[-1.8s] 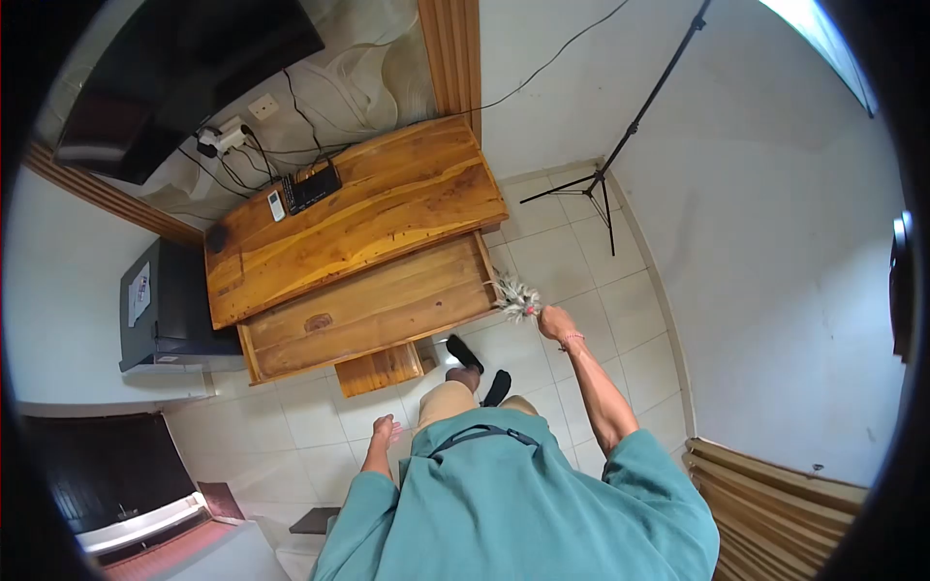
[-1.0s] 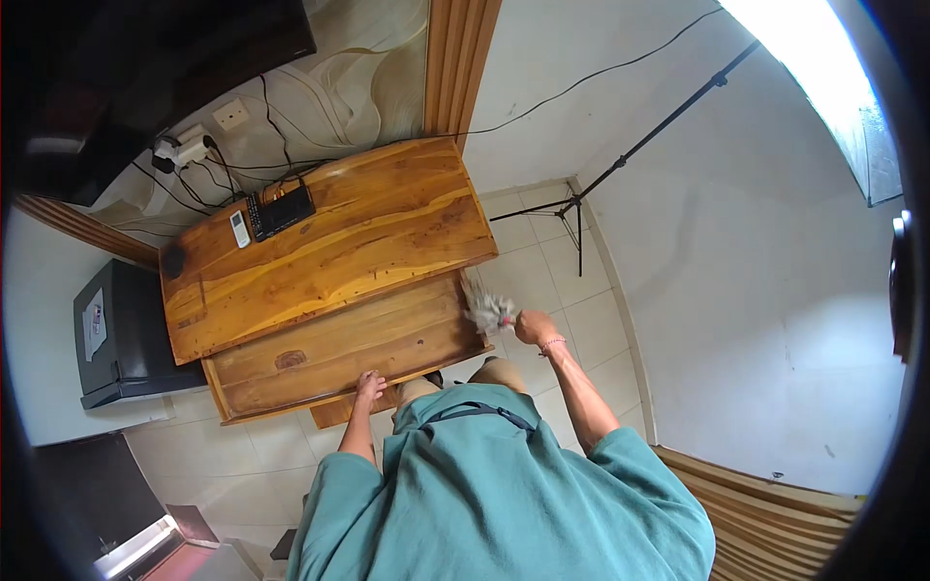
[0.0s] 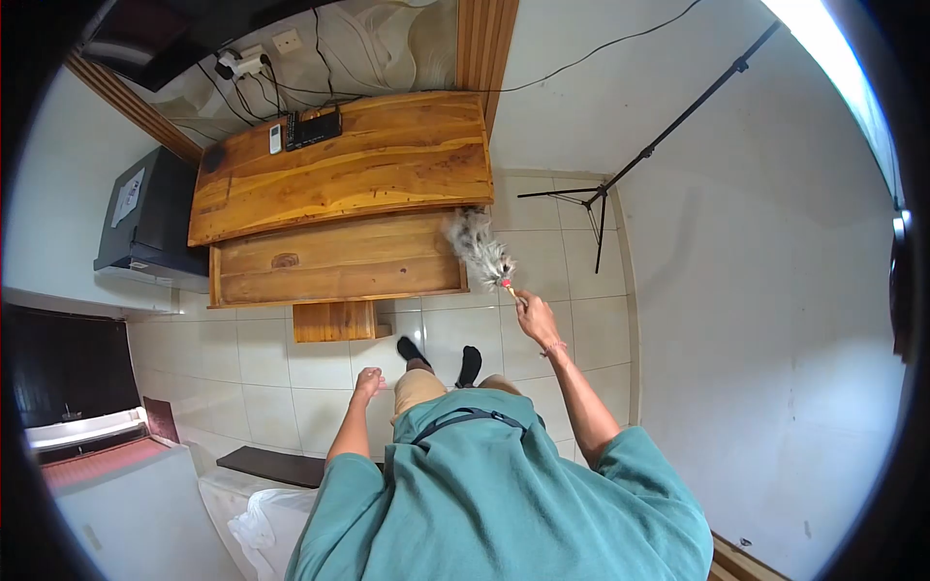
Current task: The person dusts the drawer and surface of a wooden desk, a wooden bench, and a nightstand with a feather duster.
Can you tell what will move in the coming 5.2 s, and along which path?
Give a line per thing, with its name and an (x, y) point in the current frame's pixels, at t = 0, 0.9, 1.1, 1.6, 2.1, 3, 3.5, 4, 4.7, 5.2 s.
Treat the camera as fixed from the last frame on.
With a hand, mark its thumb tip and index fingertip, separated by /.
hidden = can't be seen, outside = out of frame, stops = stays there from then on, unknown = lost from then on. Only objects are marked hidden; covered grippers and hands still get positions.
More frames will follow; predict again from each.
feather duster: (485, 256) (477, 319) (473, 339) (384, 334) (429, 296) (320, 316) (301, 305) (227, 307) (218, 310) (258, 328)
left hand: (379, 369)/(380, 369) (336, 462)/(339, 462) (337, 467)/(339, 465) (335, 436)/(338, 434) (357, 397)/(357, 395) (278, 439)/(282, 439) (240, 430)/(248, 427) (186, 399)/(191, 400) (176, 388)/(180, 388) (170, 372)/(175, 372)
right hand: (523, 302)/(522, 293) (503, 346)/(509, 342) (484, 353)/(493, 352) (443, 362)/(444, 364) (460, 369)/(457, 366) (361, 378)/(363, 380) (315, 371)/(316, 373) (242, 362)/(247, 364) (233, 370)/(238, 371) (240, 386)/(243, 386)

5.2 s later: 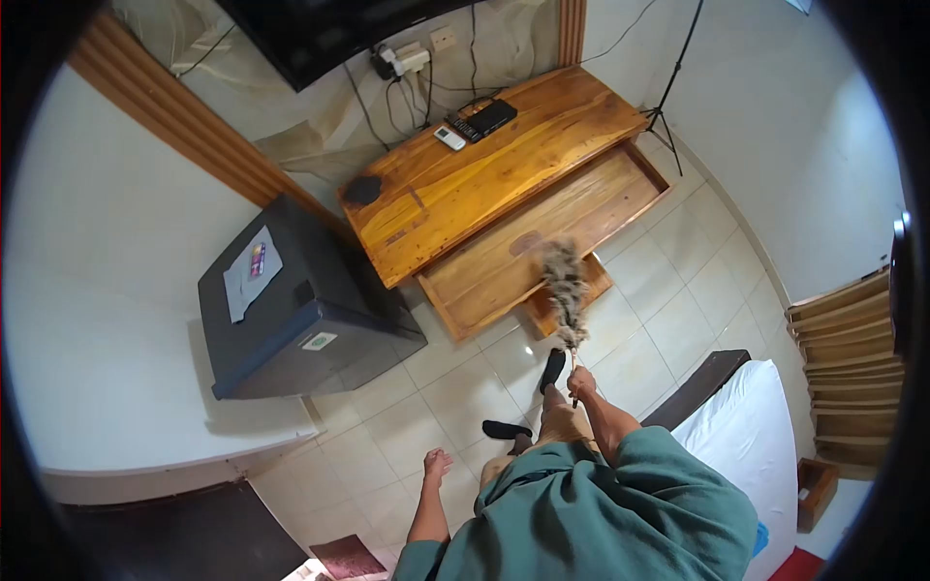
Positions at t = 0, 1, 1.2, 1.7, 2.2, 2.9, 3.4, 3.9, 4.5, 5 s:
feather duster: (565, 296) (588, 274) (594, 264) (609, 252) (713, 240) (699, 184) (685, 163) (665, 154) (662, 117) (638, 86)
wooden desk drawer: (551, 240) (551, 240) (551, 240) (551, 240) (551, 240) (556, 239) (555, 253) (558, 253) (552, 227) (550, 218)
left hand: (442, 450)/(442, 449) (502, 335)/(501, 337) (491, 340)/(490, 343) (525, 300)/(523, 302) (611, 276)/(606, 280) (596, 236)/(599, 254) (590, 242)/(589, 248) (586, 236)/(582, 239) (545, 197)/(559, 208) (540, 166)/(547, 189)
right hand: (573, 376)/(571, 378) (627, 332)/(625, 333) (634, 322)/(632, 323) (653, 304)/(654, 305) (707, 288)/(705, 293) (723, 225)/(723, 228) (711, 197)/(711, 199) (699, 183)/(697, 184) (684, 148)/(685, 157) (665, 116)/(667, 124)

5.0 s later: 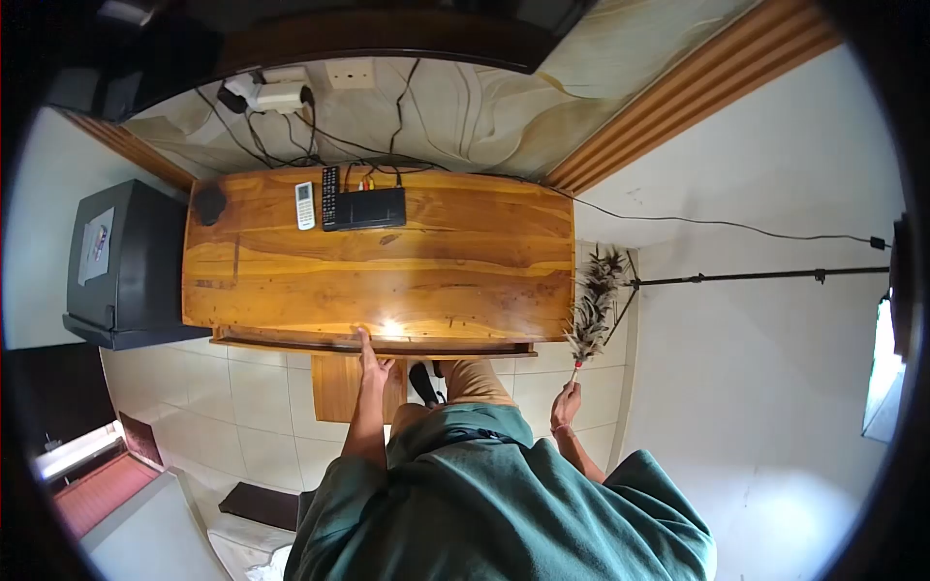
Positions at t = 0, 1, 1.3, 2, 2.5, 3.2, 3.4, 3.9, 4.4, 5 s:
feather duster: (593, 312) (489, 233) (507, 258) (504, 316) (604, 364) (568, 347) (483, 351) (482, 379) (410, 375) (258, 341)
wooden desk drawer: (372, 346) hidden hidden hidden hidden hidden (360, 296) (360, 296) (360, 296) hidden
left hand: (358, 330)/(368, 339) (363, 330)/(369, 327) (362, 325)/(373, 331) (375, 386)/(383, 385) (400, 429)/(396, 425) (415, 499)/(411, 494) (406, 527)/(404, 522) (347, 548)/(351, 542) (305, 537)/(310, 530) (215, 489)/(220, 485)
right hand: (573, 381)/(567, 388) (512, 306)/(513, 300) (536, 333)/(534, 329) (543, 387)/(542, 386) (583, 419)/(579, 420) (564, 414)/(561, 414) (517, 410)/(514, 410) (447, 423)/(443, 420) (397, 420)/(398, 419) (298, 419)/(303, 415)

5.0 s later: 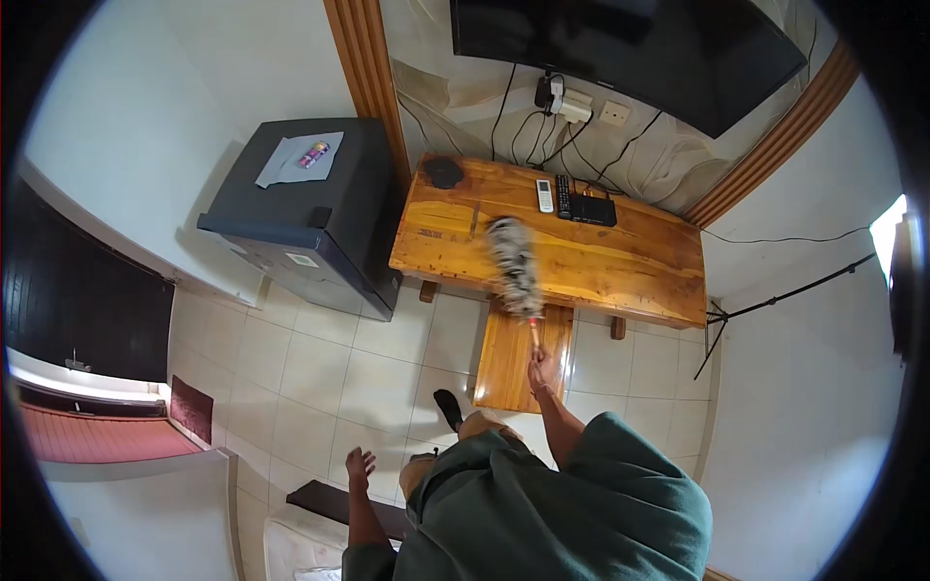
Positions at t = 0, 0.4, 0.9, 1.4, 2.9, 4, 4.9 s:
feather duster: (517, 275) (506, 264) (492, 257) (451, 247) (418, 178) (372, 209) (383, 161)
left hand: (359, 448)/(360, 448) (357, 399)/(357, 398) (328, 314)/(331, 316) (93, 213)/(93, 201) (338, 317)/(339, 319) (316, 354)/(319, 357) (307, 360)/(311, 363)
right hand: (538, 351)/(537, 352) (523, 339)/(523, 344) (479, 329)/(480, 333) (455, 318)/(459, 322) (454, 217)/(457, 227) (406, 184)/(406, 187) (410, 166)/(417, 166)

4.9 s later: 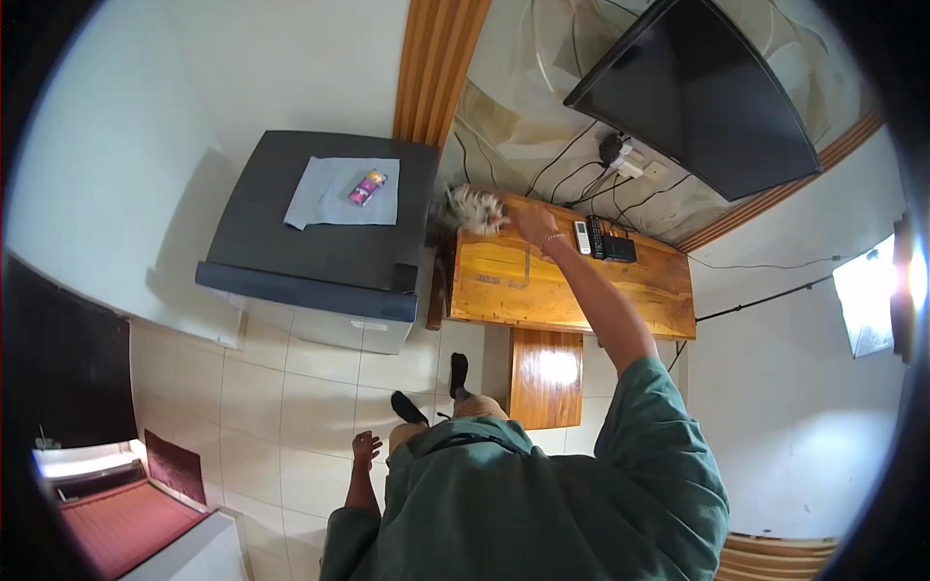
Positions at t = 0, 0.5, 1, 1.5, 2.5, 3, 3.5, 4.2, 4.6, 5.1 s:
feather duster: (478, 212) (512, 263) (513, 259) (562, 254) (532, 337) (614, 353) (658, 394) (665, 350) (633, 343) (699, 332)
left hand: (370, 430)/(371, 430) (375, 411)/(375, 410) (429, 364)/(425, 364) (439, 364)/(431, 366) (442, 422)/(438, 421) (419, 493)/(416, 493) (521, 445)/(516, 443) (552, 471)/(546, 471) (567, 453)/(561, 453) (567, 449)/(562, 449)
right hand: (517, 225)/(521, 224) (546, 345)/(545, 346) (547, 325)/(545, 326) (561, 317)/(556, 322) (567, 393)/(560, 405) (587, 406)/(575, 418) (641, 442)/(628, 449) (660, 402)/(655, 408) (646, 390)/(641, 393) (682, 367)/(674, 372)

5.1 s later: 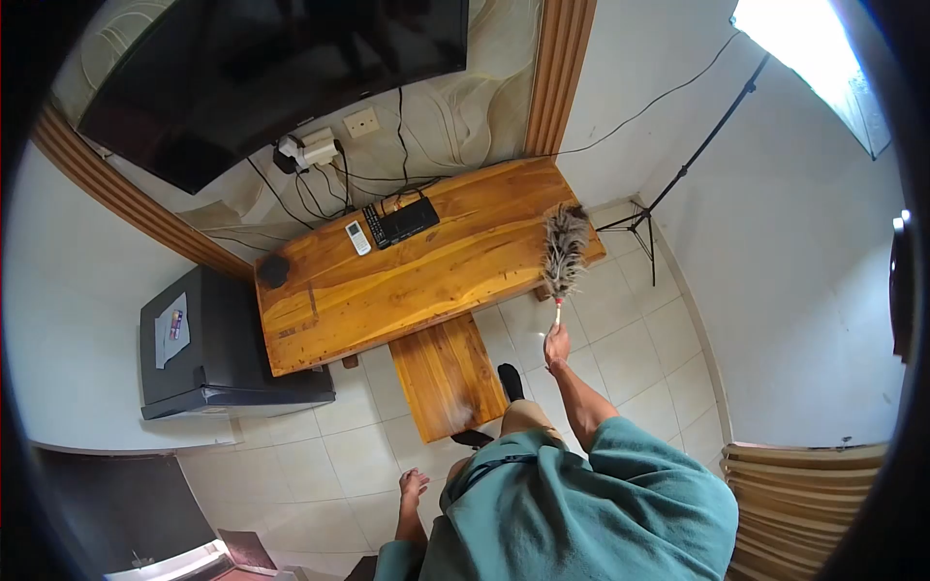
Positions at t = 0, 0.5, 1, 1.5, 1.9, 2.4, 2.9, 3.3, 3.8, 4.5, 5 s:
feather duster: (562, 259) (476, 222) (546, 196) (551, 235) (607, 279) (590, 299) (436, 361) (492, 329) (305, 375) (297, 361) (313, 318)
left hand: (416, 468)/(417, 468) (422, 428)/(423, 428) (434, 430)/(434, 431) (432, 414)/(432, 415) (428, 434)/(428, 434) (436, 454)/(437, 455) (426, 495)/(427, 492) (399, 515)/(402, 512) (333, 539)/(337, 535) (298, 501)/(304, 499) (251, 472)/(253, 471)
right hand: (549, 323)/(548, 331) (522, 263)/(525, 274) (563, 250)/(562, 260) (580, 294)/(579, 305) (592, 342)/(584, 357) (594, 371)/(590, 388) (501, 401)/(507, 410) (491, 395)/(492, 409) (349, 419)/(361, 430) (338, 411)/(351, 422) (327, 382)/(339, 394)

